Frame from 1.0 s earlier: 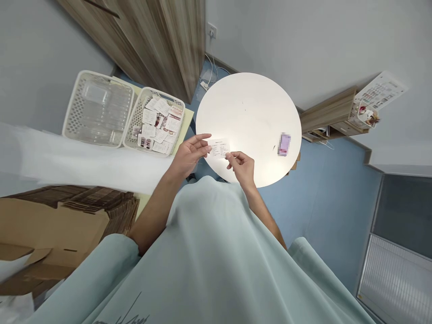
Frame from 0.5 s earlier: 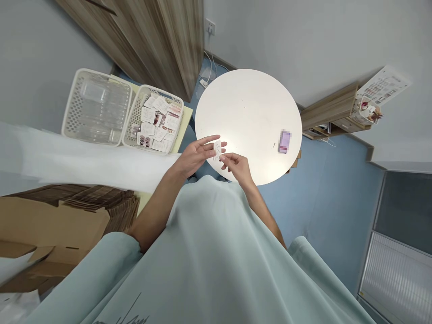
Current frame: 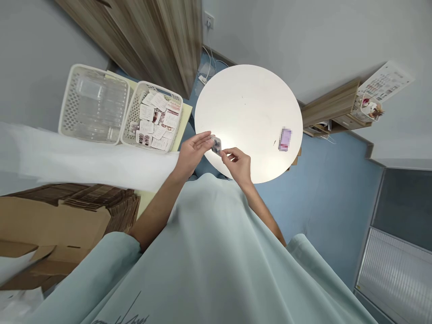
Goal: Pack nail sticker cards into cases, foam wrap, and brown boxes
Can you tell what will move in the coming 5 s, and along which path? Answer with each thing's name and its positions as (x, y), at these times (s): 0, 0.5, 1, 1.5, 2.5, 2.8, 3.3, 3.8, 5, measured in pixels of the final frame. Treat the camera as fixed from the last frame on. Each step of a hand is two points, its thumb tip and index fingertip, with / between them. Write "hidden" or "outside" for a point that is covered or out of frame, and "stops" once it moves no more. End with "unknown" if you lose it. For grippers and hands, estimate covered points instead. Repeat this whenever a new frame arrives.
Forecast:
nail sticker card: (217, 145) (220, 147) (227, 149) (237, 148) (256, 154) (253, 153) (231, 152) (210, 151) hidden
left hand: (216, 142)/(211, 133) (216, 144)/(212, 135) (224, 146)/(219, 137) (237, 146)/(230, 139) (257, 147)/(249, 141) (259, 152)/(247, 149) (234, 147)/(223, 147) (203, 143)/(200, 143) (105, 107)/(86, 94)
right hand: (220, 150)/(220, 155) (228, 148)/(228, 155) (233, 151)/(233, 156) (250, 151)/(247, 152) (264, 159)/(252, 160) (252, 160)/(252, 157) (232, 158)/(234, 138) (213, 156)/(210, 138) (155, 143)/(152, 114)

